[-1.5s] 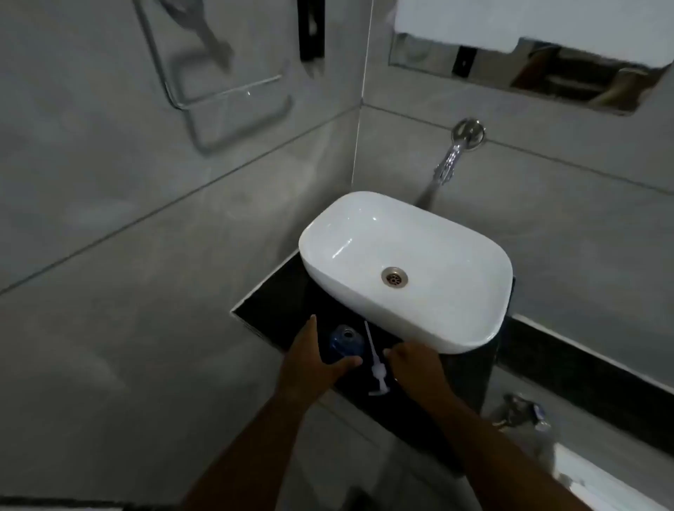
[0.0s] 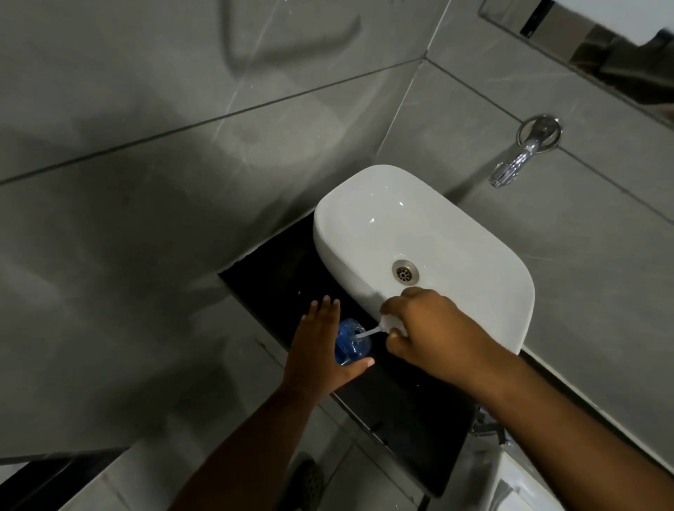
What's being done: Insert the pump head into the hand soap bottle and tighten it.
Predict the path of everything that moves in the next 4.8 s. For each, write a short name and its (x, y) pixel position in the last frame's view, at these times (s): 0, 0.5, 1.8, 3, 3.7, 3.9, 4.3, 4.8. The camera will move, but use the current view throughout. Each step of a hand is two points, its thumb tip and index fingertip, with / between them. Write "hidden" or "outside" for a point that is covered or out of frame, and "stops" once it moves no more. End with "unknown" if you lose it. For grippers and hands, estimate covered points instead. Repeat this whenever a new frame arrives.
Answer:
white pump head with tube: (388, 325) (359, 332) (357, 329) (361, 328) (357, 331) stops
right hand: (388, 330)/(382, 315) (357, 340)/(352, 322) (352, 328)/(363, 331) (343, 328)/(364, 331) (354, 339)/(356, 326) (347, 348)/(342, 311) (348, 334)/(347, 324) (349, 334)/(358, 331)

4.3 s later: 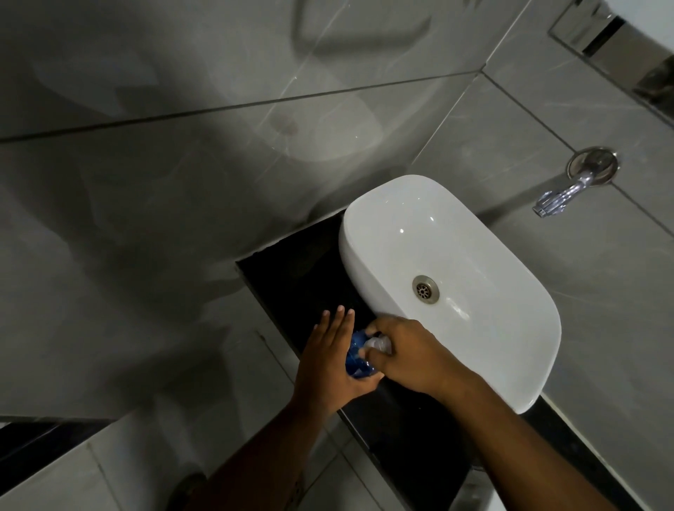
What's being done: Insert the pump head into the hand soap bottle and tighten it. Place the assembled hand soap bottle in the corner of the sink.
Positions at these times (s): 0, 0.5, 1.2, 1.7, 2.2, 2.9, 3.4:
blue hand soap bottle: (359, 355) (358, 355) (359, 355) (362, 356) (363, 355) (353, 348) (289, 261)
white pump head with tube: (378, 345) (372, 344) (372, 349) (373, 349) (379, 347) (372, 339) (302, 244)
left hand: (380, 377)/(349, 312) (378, 378)/(350, 310) (382, 376)/(355, 314) (381, 378)/(354, 315) (384, 376)/(356, 314) (335, 360)/(344, 325) (279, 268)/(283, 256)
right hand: (365, 347)/(364, 335) (364, 346)/(374, 345) (375, 357)/(366, 340) (376, 368)/(357, 328) (377, 349)/(369, 331) (354, 369)/(365, 341) (288, 268)/(298, 253)

